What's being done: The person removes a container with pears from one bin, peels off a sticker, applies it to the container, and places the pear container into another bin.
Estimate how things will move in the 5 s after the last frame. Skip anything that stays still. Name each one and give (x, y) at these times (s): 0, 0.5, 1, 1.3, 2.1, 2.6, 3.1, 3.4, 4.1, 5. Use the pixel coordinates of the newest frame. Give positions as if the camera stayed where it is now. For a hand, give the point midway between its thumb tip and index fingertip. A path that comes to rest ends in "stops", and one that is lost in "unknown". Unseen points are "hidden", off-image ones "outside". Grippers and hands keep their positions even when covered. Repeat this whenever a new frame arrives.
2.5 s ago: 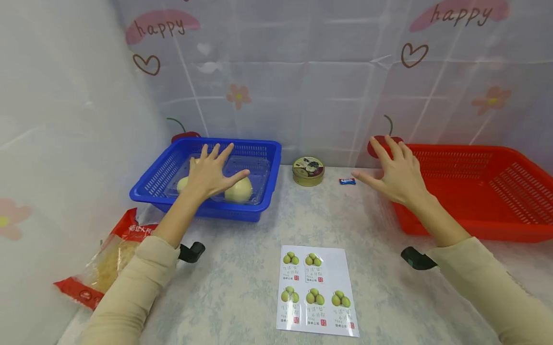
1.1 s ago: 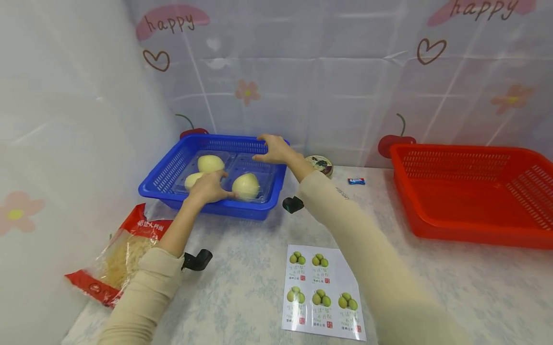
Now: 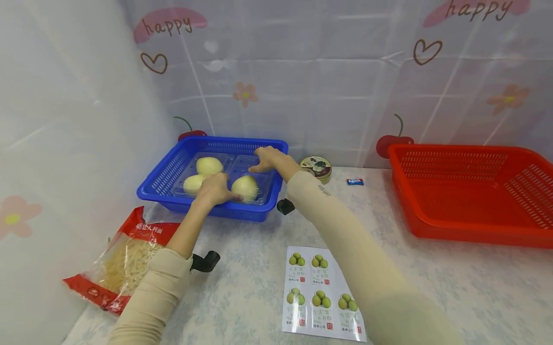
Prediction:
clear plastic container with one pear: (249, 179) (248, 179) (248, 177) (246, 171) (239, 149) (247, 144) (268, 144) (287, 143) (332, 163) (336, 195)
left hand: (237, 188) (235, 191) (233, 190) (233, 182) (209, 158) (214, 151) (237, 145) (256, 144) (303, 168) (315, 202)
right hand: (255, 161) (257, 161) (260, 159) (258, 146) (269, 134) (279, 137) (305, 141) (326, 143) (373, 163) (372, 206)

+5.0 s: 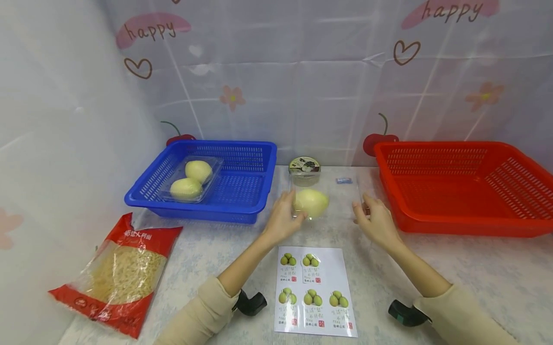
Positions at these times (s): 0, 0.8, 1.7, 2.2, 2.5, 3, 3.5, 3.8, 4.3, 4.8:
clear plastic container with one pear: (324, 195) (321, 206) stops
left hand: (304, 202) (301, 210) (299, 245) (303, 262) (303, 264) (303, 262) (302, 258) (301, 256) stops
right hand: (359, 204) (356, 205) (351, 224) (322, 250) (314, 258) (311, 259) (311, 260) (310, 260) (309, 256) (313, 255)

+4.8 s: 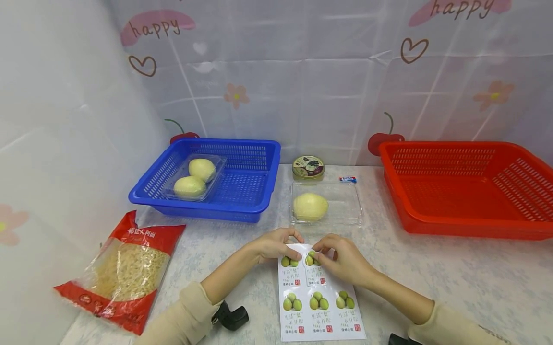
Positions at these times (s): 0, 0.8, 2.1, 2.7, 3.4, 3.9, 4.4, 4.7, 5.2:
pear label sticker: (314, 266) (313, 265) (322, 245) (324, 214) (326, 197) stops
left hand: (305, 253) (302, 250) (313, 239) (316, 207) (319, 191) (321, 191) (320, 191) (320, 192) (321, 195)
right hand: (317, 255) (319, 256) (326, 235) (330, 203) (332, 186) stops

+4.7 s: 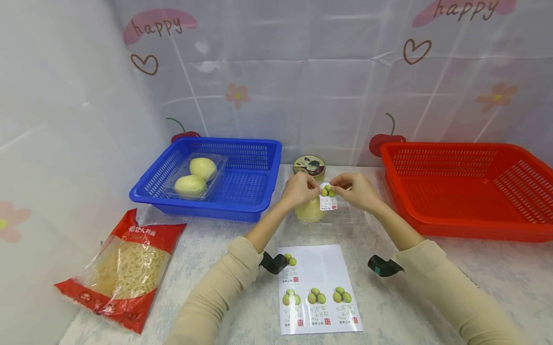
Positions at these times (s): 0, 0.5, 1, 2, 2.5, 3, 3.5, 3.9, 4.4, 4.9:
left hand: (321, 192) (322, 195) (322, 195) (328, 202) (327, 202) (326, 203) (326, 206) (326, 215) (322, 219) (303, 209)
right hand: (334, 188) (334, 189) (335, 190) (331, 196) (330, 201) (335, 205) (334, 216) (336, 219) (337, 221) (354, 209)

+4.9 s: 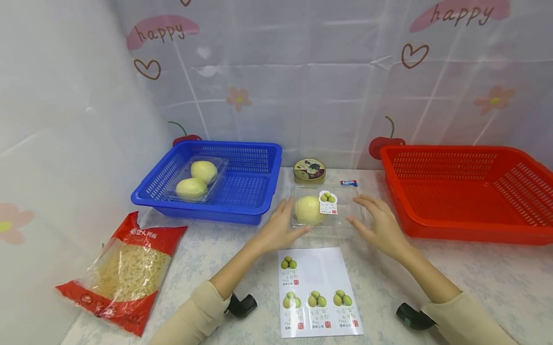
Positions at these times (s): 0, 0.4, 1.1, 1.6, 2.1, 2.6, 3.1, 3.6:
clear plastic container with one pear: (326, 208) (326, 208) (325, 208) (330, 199) (340, 181) (364, 170) (378, 169) (379, 171)
pear label sticker: (328, 202) (329, 202) (328, 202) (332, 194) (344, 176) (367, 162) (384, 160) (386, 161)
left hand: (304, 211) (300, 208) (301, 208) (304, 204) (313, 188) (334, 179) (333, 161) (340, 165)
right hand: (354, 211) (359, 207) (358, 210) (365, 201) (380, 182) (408, 163) (421, 156) (424, 154)

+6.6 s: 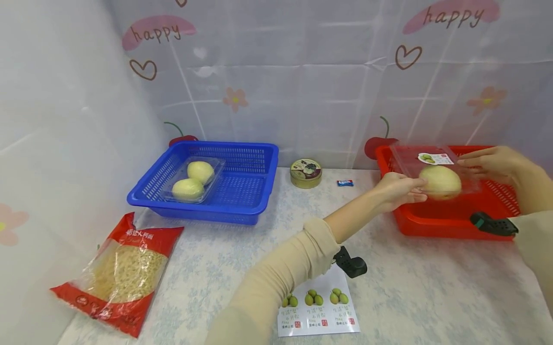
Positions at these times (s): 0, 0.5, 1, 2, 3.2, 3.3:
clear plastic container with one pear: (434, 172) (433, 177) (432, 184) (423, 190) stops
pear label sticker: (435, 159) (435, 168) (430, 173) (422, 181) stops
left hand: (429, 182) (435, 186) (440, 185) (444, 183) (271, 165) (252, 163)

